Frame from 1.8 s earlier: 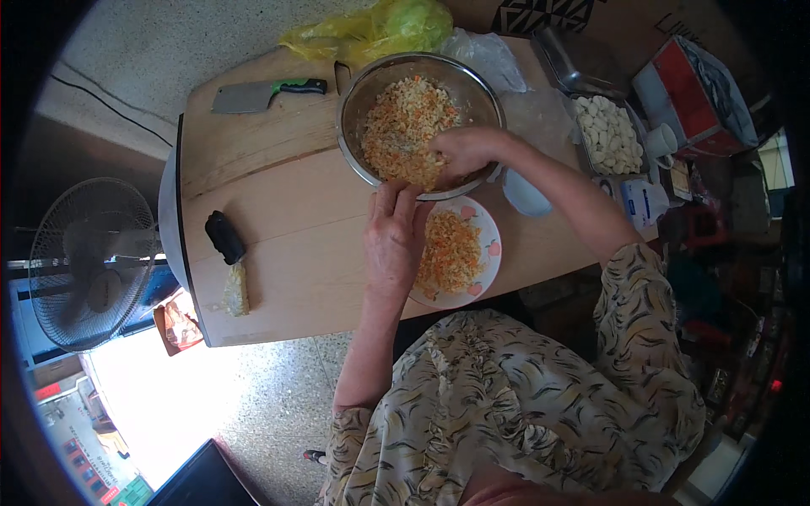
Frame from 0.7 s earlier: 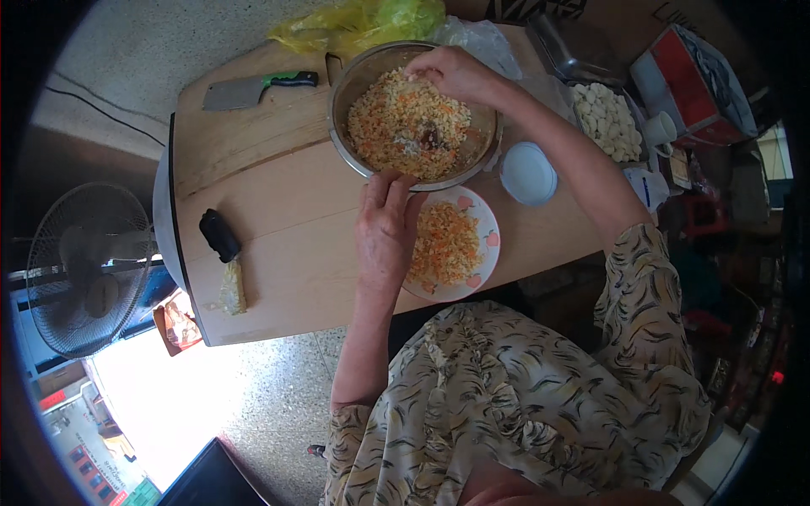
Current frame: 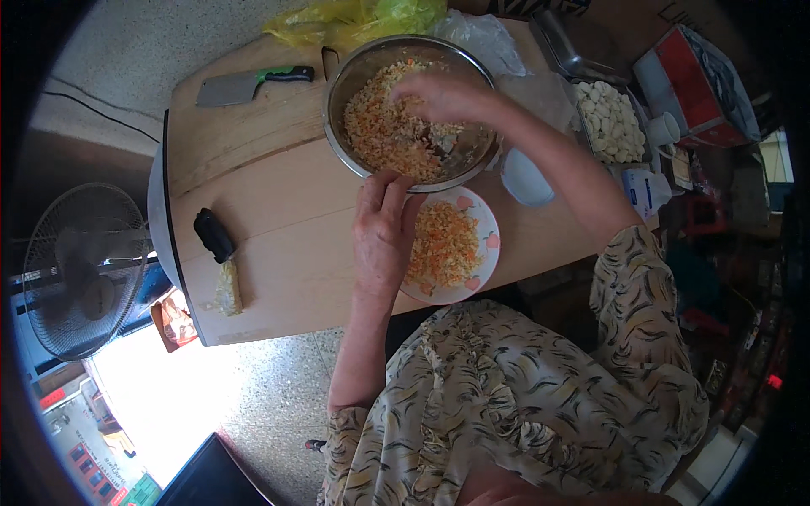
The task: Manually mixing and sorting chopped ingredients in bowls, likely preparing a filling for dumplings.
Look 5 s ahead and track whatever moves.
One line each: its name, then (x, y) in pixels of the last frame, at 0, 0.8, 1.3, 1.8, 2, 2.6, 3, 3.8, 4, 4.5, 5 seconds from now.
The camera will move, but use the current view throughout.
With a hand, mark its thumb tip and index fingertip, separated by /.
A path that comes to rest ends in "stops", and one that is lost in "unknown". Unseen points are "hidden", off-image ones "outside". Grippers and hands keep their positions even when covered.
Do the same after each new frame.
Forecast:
small pale cabbage piece: hidden hidden hidden hidden hidden (439, 193) (444, 233) (449, 230) (446, 232) (440, 244) hidden
left hand: (415, 197)/(409, 182) (409, 199)/(404, 182) (441, 256)/(442, 244) (443, 268)/(442, 256) (446, 271)/(447, 258) (421, 248)/(416, 227) (435, 249)/(429, 237) (437, 246)/(432, 229) (443, 243)/(439, 231) (435, 254)/(433, 245) (412, 268)/(418, 256)
right hand: (413, 118)/(399, 106) (427, 72)/(422, 67) (387, 116)/(388, 114) (364, 139)/(354, 134) (362, 141)/(354, 137) (451, 195)/(437, 190) (455, 235)/(447, 233) (461, 231)/(452, 226) (459, 230)/(453, 231) (441, 251)/(447, 254) (462, 234)/(461, 219)

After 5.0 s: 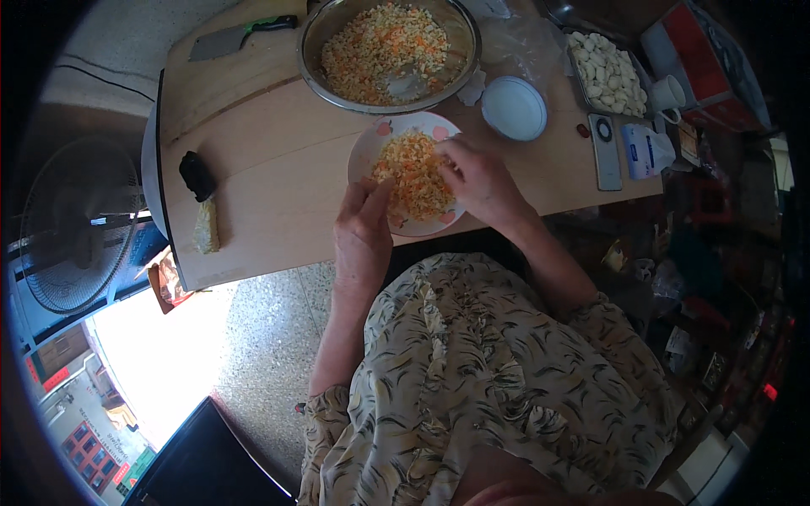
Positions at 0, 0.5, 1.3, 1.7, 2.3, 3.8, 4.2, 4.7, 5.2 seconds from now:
chopped cabbage and carrot mixture: (383, 53) (383, 53) (383, 53) (383, 53) (383, 53) (393, 62) (391, 68) (380, 61) (382, 63)
left hand: (385, 197)/(391, 185) (387, 208)/(393, 192) (387, 199)/(386, 194) (383, 206)/(379, 202) (390, 195)/(393, 176) (395, 132)/(396, 105) (400, 135)/(400, 107) (393, 136)/(398, 111) (391, 132)/(394, 113)
right hand: (442, 168)/(442, 151) (406, 199)/(395, 179) (410, 191)/(395, 175) (430, 176)/(416, 164) (433, 113)/(414, 88) (427, 45)/(423, 31) (369, 42)/(360, 21) (448, 98)/(416, 93) (423, 79)/(412, 55)

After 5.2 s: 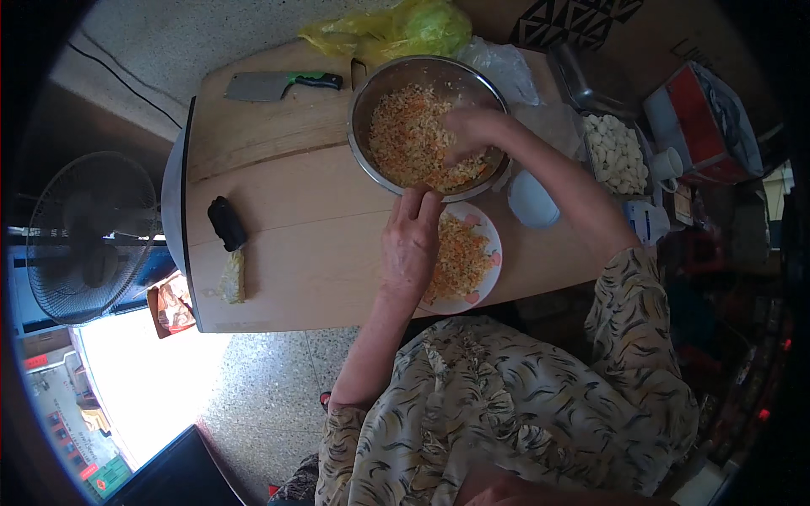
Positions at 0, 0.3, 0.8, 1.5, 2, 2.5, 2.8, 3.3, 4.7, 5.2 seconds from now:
small pale cabbage piece: hidden hidden hidden hidden hidden hidden hidden (434, 151) (442, 255) (450, 254)
left hand: (431, 215)/(437, 198) (433, 211)/(439, 196) (437, 211)/(439, 199) (436, 208)/(436, 197) (435, 207)/(437, 195) (436, 244)/(446, 230) (437, 268)/(445, 254) (431, 275)/(434, 262) (432, 263)/(429, 256) (438, 254)/(443, 253)
right hand: (456, 158)/(446, 131) (411, 171)/(400, 150) (441, 158)/(427, 156) (452, 172)/(452, 156) (446, 115)/(428, 102) (400, 120)/(385, 107) (411, 118)/(413, 116) (437, 156)/(431, 154) (449, 254)/(443, 251) (459, 252)/(453, 247)

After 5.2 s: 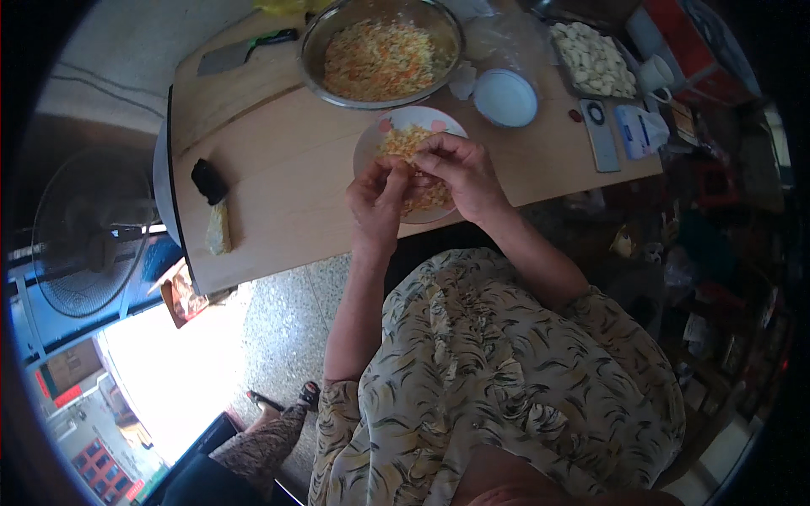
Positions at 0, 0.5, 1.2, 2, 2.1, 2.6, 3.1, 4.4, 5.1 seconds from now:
small pale cabbage piece: (413, 162) (412, 163) (407, 154) (418, 148) (426, 146) (418, 148) (408, 150) hidden (414, 141)
left hand: (400, 163)/(408, 163) (403, 169)/(404, 164) (407, 158)/(408, 157) (413, 159)/(410, 152) (419, 158)/(416, 150) (410, 155)/(409, 148) (401, 157)/(399, 155) (402, 131)/(404, 127) (408, 152)/(405, 144)
right hand: (421, 156)/(415, 154) (418, 165)/(417, 164) (415, 156)/(412, 155) (425, 143)/(420, 147) (431, 141)/(425, 145) (424, 142)/(419, 147) (416, 143)/(413, 144) (422, 119)/(417, 128) (418, 139)/(418, 152)

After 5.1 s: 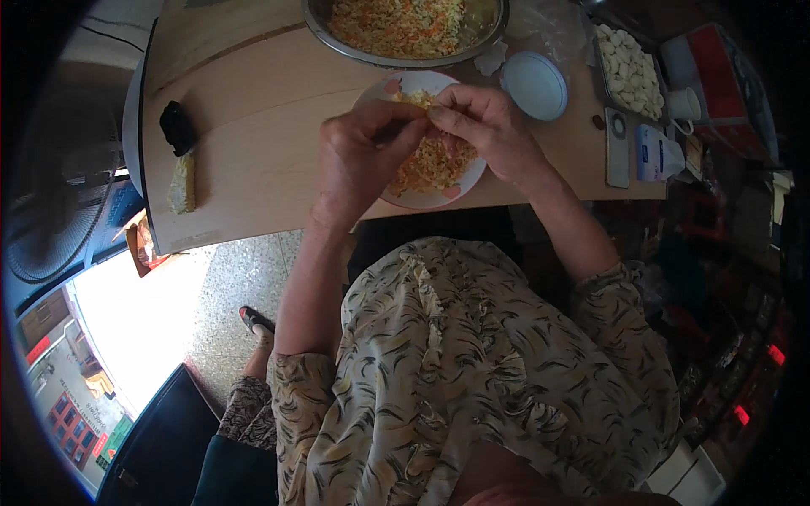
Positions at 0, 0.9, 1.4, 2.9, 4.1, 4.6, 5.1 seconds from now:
large steel mixing bowl: (405, 23) (405, 23) (405, 23) (405, 23) (405, 23) (405, 23) outside
left hand: (418, 124)/(417, 113) (383, 172)/(384, 162) (375, 168)/(369, 162) (368, 165)/(364, 156) (375, 165)/(371, 159) (389, 168)/(406, 143) (398, 91)/(392, 61)
right hand: (434, 111)/(430, 126) (427, 161)/(427, 124) (404, 163)/(388, 123) (437, 118)/(408, 108) (440, 141)/(432, 121) (448, 168)/(428, 149) (411, 49)/(415, 26)

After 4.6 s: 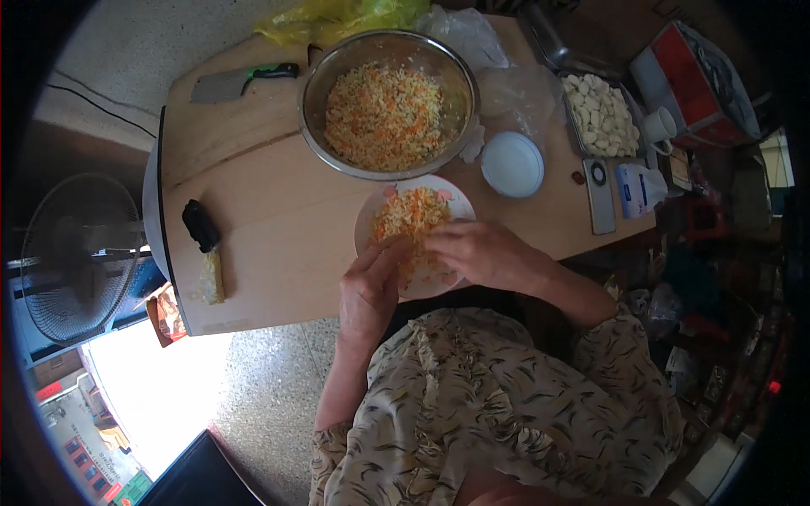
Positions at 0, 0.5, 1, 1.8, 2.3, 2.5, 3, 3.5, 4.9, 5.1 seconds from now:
left hand: (395, 264)/(406, 242) (394, 193)/(386, 167) (404, 183)/(401, 163) (397, 185)/(392, 167) (397, 186)/(391, 166) (401, 183)/(395, 162) (400, 182)/(393, 165) (396, 182)/(392, 163) (395, 186)/(387, 169) (404, 180)/(396, 164)
right hand: (444, 259)/(425, 245) (401, 145)/(402, 118) (419, 110)/(411, 109) (375, 114)/(344, 104) (423, 80)/(398, 78) (444, 73)/(418, 72) (414, 144)/(412, 123) (432, 64)/(415, 54) (402, 114)/(382, 116) (405, 67)/(381, 57)

